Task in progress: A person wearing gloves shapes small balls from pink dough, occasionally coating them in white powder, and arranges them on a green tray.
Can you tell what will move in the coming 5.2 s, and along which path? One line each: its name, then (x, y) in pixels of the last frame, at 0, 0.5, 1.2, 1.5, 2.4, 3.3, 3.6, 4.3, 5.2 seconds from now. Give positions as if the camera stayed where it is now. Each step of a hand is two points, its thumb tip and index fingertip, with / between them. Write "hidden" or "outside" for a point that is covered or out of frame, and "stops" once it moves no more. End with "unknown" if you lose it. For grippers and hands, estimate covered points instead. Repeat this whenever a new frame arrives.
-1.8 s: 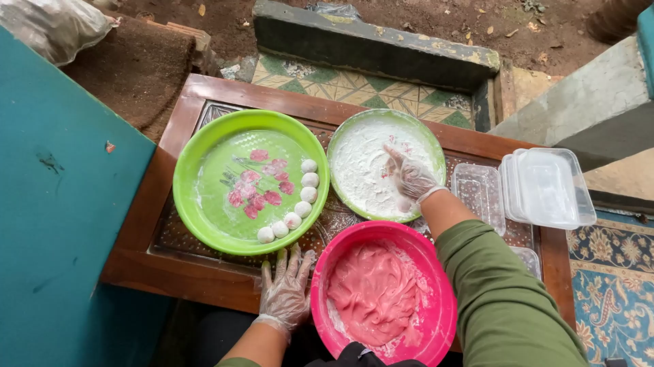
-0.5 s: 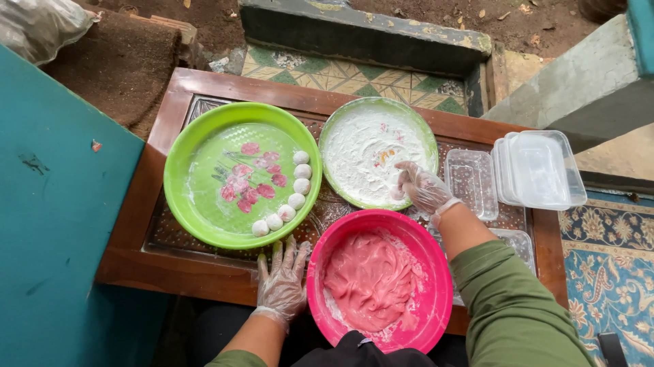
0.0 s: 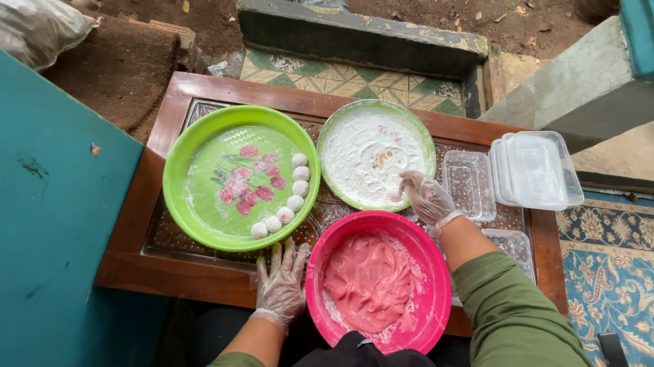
powder-coated dough ball: (394, 194) (395, 193) (400, 182) (402, 177) hidden hidden hidden hidden (388, 174)
right hand: (406, 185)/(401, 174) (411, 179)/(408, 168) (388, 188)/(381, 173) (418, 167)/(408, 152) (376, 187)/(375, 161) (383, 178)/(380, 153) (387, 157)/(380, 138) (408, 170)/(409, 164) (382, 176)/(395, 155)

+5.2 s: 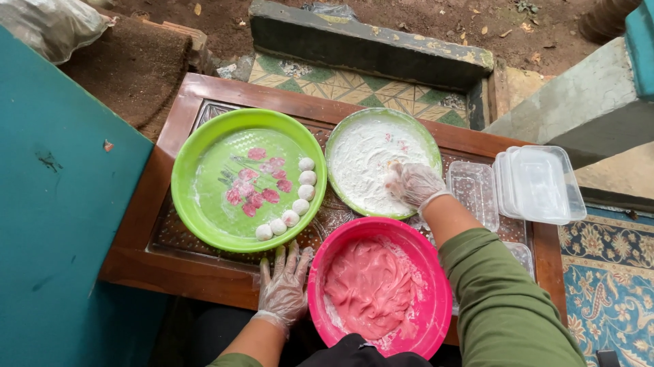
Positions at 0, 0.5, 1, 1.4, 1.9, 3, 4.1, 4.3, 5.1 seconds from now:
powder-coated dough ball: (392, 182) (390, 176) (393, 185) (342, 228) hidden (253, 232) stops
left hand: (319, 284)/(308, 249) (315, 281)/(307, 250) (315, 279)/(308, 250) (316, 280)/(308, 252) (315, 283)/(309, 254) (309, 282)/(303, 253) (304, 280)/(303, 262) (290, 292)/(289, 274) (348, 339)/(343, 332)
right hand: (387, 185)/(399, 164) (387, 180)/(394, 184) (393, 184)/(390, 179) (344, 231)/(338, 219) (256, 236)/(258, 227) (255, 212)/(259, 217) (387, 268)/(377, 259) (392, 294)/(388, 284) (363, 296)/(360, 293)

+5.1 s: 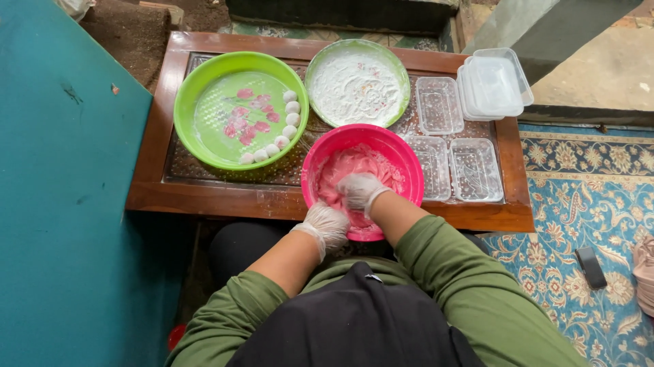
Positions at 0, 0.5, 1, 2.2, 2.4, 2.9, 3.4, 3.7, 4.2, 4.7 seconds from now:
small piece of pink dough: hidden hidden hidden (401, 167) (382, 183) (372, 203) (369, 205) (375, 198) (361, 209) (375, 209)
left hand: (339, 231)/(335, 228) (346, 229)/(339, 224) (347, 232)/(339, 229) (365, 205)/(367, 184) (364, 194)/(360, 167) (366, 192)/(366, 195) (376, 209)/(375, 208) (363, 201)/(365, 198) (359, 198)/(358, 198) (369, 205)/(368, 211)
right hand: (348, 198)/(346, 198) (350, 204)/(341, 198) (359, 199)/(353, 171) (402, 182)/(400, 154) (380, 197)/(378, 181) (372, 217)/(371, 173) (369, 209)/(364, 194) (395, 193)/(390, 185) (372, 218)/(369, 175) (378, 210)/(377, 208)

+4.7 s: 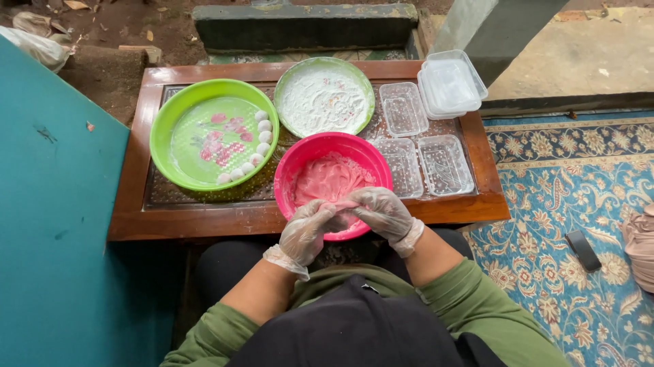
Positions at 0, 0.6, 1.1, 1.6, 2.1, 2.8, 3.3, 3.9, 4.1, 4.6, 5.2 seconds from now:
small piece of pink dough: (341, 206) (339, 205) (337, 205) (335, 206) (332, 208) (334, 205) (336, 203) (322, 206) (327, 204) (341, 200) (327, 210)
left hand: (336, 203)/(335, 209) (328, 197)/(329, 199) (332, 202)/(330, 208) (331, 196)/(334, 197) (334, 201)/(334, 204) (323, 198)/(325, 199) (318, 204)/(318, 205) (325, 203)/(324, 201) (332, 196)/(334, 201) (317, 203)/(322, 203) (335, 205)/(332, 206)
right hand: (345, 206)/(344, 204) (328, 219)/(322, 176) (345, 205)/(343, 204) (324, 217)/(317, 190) (334, 212)/(329, 207) (325, 223)/(322, 181) (353, 203)/(346, 196) (332, 221)/(329, 179) (331, 221)/(324, 195) (361, 197)/(354, 194) (328, 222)/(321, 192)

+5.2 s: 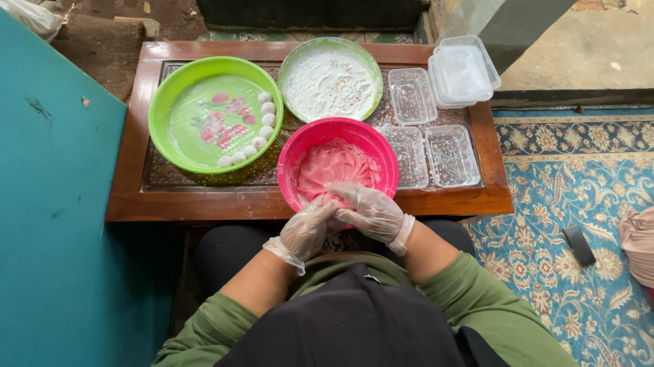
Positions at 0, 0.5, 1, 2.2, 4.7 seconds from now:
small piece of pink dough: (333, 201) (347, 198) hidden hidden hidden
left hand: (342, 196)/(338, 197) (329, 197)/(334, 197) (337, 198)/(335, 201) (335, 199)/(332, 197) (348, 171)/(361, 154)
right hand: (334, 213)/(327, 183) (363, 193)/(361, 189) (333, 217)/(330, 174) (336, 214)/(334, 173) (344, 190)/(335, 153)

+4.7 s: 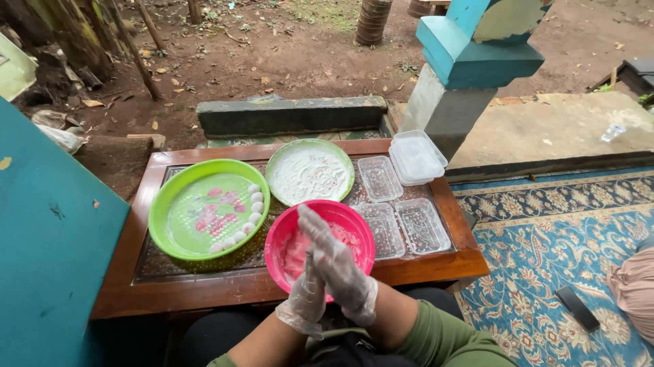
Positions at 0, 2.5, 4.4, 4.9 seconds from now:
left hand: (324, 247)/(332, 230) (309, 249)/(313, 213) (285, 251)/(306, 220) (310, 255)/(297, 226)
right hand: (315, 258)/(305, 229) (336, 238)/(316, 211) (319, 257)/(305, 235) (342, 256)/(305, 236)

